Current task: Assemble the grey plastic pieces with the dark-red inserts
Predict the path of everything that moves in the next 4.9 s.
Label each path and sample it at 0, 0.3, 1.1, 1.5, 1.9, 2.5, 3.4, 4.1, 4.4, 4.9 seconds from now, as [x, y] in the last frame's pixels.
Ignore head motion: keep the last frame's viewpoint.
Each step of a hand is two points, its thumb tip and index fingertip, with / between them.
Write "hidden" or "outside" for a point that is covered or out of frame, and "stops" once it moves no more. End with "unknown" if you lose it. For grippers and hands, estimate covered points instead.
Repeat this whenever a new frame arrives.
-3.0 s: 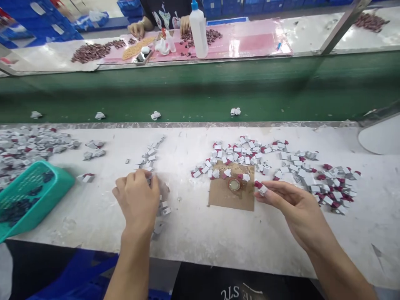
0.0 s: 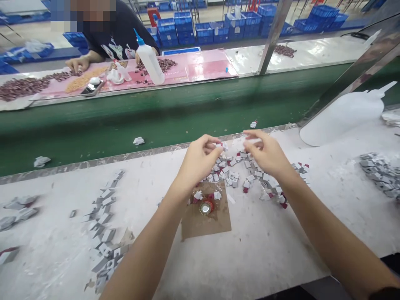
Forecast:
grey piece with dark-red insert: [220, 146] [233, 125] [200, 141] stops
small grey plastic piece: [217, 147] [230, 125] [196, 144] stops
grey piece with dark-red insert: [253, 125] [248, 125] [251, 220] [244, 214] [248, 212] [250, 217] [199, 224] [209, 216] [214, 209] [223, 127]
small grey plastic piece: hidden hidden [106, 248] [131, 226] [157, 227] [158, 227] [179, 221] [195, 219] [202, 210] [220, 128]
grey piece with dark-red insert: hidden hidden hidden [282, 129] [282, 129] [282, 129] [282, 129] [282, 129] [282, 129] [237, 124]
left hand: [221, 148]/[222, 145] [232, 126]/[231, 126] [112, 236]/[110, 231] [139, 225]/[136, 222] [165, 224]/[164, 220] [164, 226]/[164, 221] [193, 215]/[194, 208] [217, 204]/[220, 201] [221, 203]/[225, 200] [222, 130]/[224, 127]
right hand: [243, 141]/[239, 132] [248, 127]/[241, 124] [251, 226]/[250, 217] [246, 213]/[247, 210] [253, 207]/[251, 209] [261, 217]/[247, 209] [217, 214]/[207, 215] [226, 203]/[222, 200] [226, 202]/[221, 201] [234, 125]/[233, 124]

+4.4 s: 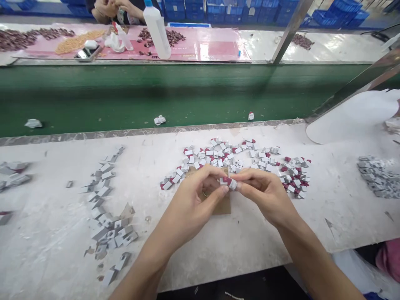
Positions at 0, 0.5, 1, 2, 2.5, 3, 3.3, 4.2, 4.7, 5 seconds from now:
grey piece with dark-red insert: [231, 183] [233, 113] [235, 112] [90, 125] stops
small grey plastic piece: [223, 181] [229, 113] [232, 114] [84, 128] stops
grey piece with dark-red insert: [251, 116] [246, 111] [251, 192] [197, 204] [202, 203] [215, 205] [223, 200] [235, 114] [238, 115] [205, 117]
small grey plastic piece: hidden hidden hidden [150, 221] [157, 224] hidden [208, 205] [231, 114] [216, 117] [197, 120]
grey piece with dark-red insert: hidden hidden [290, 112] [290, 112] [290, 112] [290, 112] [290, 112] [247, 116] [240, 194] [249, 207]
left hand: [228, 184]/[231, 182] [229, 116]/[231, 114] [231, 130]/[232, 122] [162, 215]/[166, 211] [172, 217]/[172, 221] [223, 196]/[218, 190] [225, 194]/[221, 188] [230, 121]/[230, 118] [238, 117]/[235, 116] [183, 184]/[185, 176]
right hand: [234, 183]/[228, 182] [241, 113]/[240, 112] [249, 197]/[248, 192] [221, 199]/[208, 195] [223, 196]/[216, 190] [232, 190]/[226, 183] [232, 190]/[226, 185] [247, 115]/[243, 110] [243, 195]/[238, 190] [252, 212]/[248, 201]

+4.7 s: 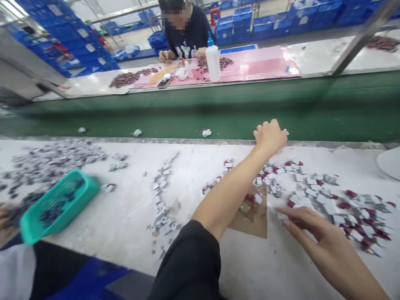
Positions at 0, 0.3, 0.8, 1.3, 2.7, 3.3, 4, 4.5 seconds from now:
grey piece with dark-red insert: [286, 133] [172, 134] stops
small grey plastic piece: [220, 136] [174, 139] stops
grey piece with dark-red insert: [283, 217] [290, 234] [290, 228] [257, 215] [275, 212] [277, 169] [290, 130] [237, 133]
small grey plastic piece: hidden hidden [162, 217] [209, 215] [265, 208] [272, 169] [248, 147] [233, 134]
grey piece with dark-red insert: outside outside outside outside outside outside [310, 200] [291, 230]
left hand: [284, 133]/[279, 131] [224, 192]/[226, 184] [164, 212]/[166, 207] [211, 213]/[211, 211] [265, 209]/[266, 204] [275, 171]/[276, 168] [288, 129]/[282, 126] [211, 193]/[209, 183]
right hand: [285, 218]/[278, 211] [293, 241]/[289, 227] [294, 237]/[291, 227] [264, 216]/[257, 208] [272, 208]/[266, 202] [307, 147]/[300, 141] [294, 203]/[287, 204] [290, 234]/[282, 226]

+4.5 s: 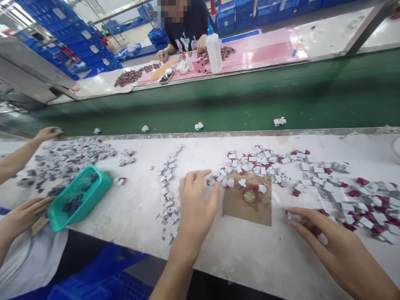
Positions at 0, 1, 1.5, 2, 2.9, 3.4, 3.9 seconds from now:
grey piece with dark-red insert: [294, 217] [252, 200] [258, 198] [267, 198] [273, 140] [289, 116] [173, 129]
small grey plastic piece: hidden [211, 209] [229, 204] [256, 196] [266, 141] [217, 136] [170, 130]
left hand: [214, 183]/[212, 174] [213, 214]/[213, 203] [230, 207]/[229, 203] [262, 201]/[264, 195] [275, 142]/[276, 139] [291, 113]/[283, 110] [236, 159]/[232, 146]
right hand: [294, 222]/[285, 215] [262, 202]/[258, 197] [266, 199]/[260, 190] [273, 198]/[267, 190] [303, 202]/[297, 190] [319, 205]/[305, 207] [279, 188]/[283, 150]

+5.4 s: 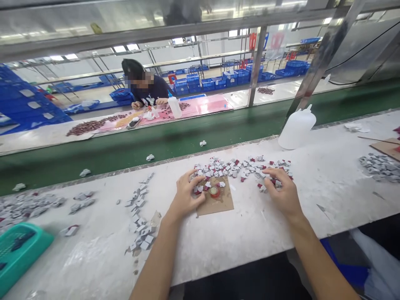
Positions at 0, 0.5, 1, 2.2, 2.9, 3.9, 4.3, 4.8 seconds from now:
pile of grey and dark-red pieces: [220, 169] [214, 172] [211, 170] [207, 165] [208, 164] [207, 164] [205, 168] [205, 168]
grey piece with dark-red insert: hidden hidden [244, 132] [244, 132] [244, 132] [244, 132] [230, 141] [227, 188]
left hand: [199, 191]/[204, 179] [195, 187]/[201, 183] [202, 180]/[202, 176] [196, 177]/[199, 175] [195, 178]/[199, 181] [195, 179]/[199, 179] [199, 178]/[202, 175] [149, 244]/[149, 230]
right hand: [266, 177]/[262, 173] [262, 180]/[257, 180] [223, 176]/[217, 162] [222, 175]/[218, 162] [223, 178]/[223, 181] [227, 176]/[226, 176] [225, 141]/[227, 138] [240, 192]/[241, 188]

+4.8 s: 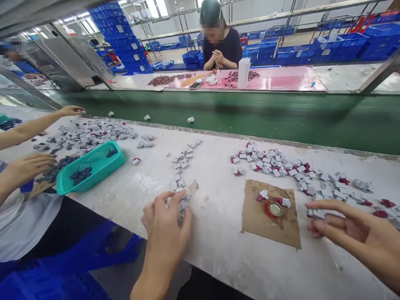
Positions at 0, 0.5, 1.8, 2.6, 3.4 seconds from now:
grey piece with dark-red insert: [316, 213] [328, 233] [289, 207] [306, 214] [325, 185]
small grey plastic piece: hidden [184, 200] [261, 208] [282, 209] [285, 181]
left hand: [183, 206]/[186, 193] [193, 193]/[192, 191] [269, 215]/[261, 207] [289, 214]/[283, 209] [298, 181]/[298, 177]
right hand: [316, 219]/[308, 208] [320, 236]/[323, 236] [291, 217]/[288, 209] [306, 214]/[299, 208] [303, 175]/[294, 172]

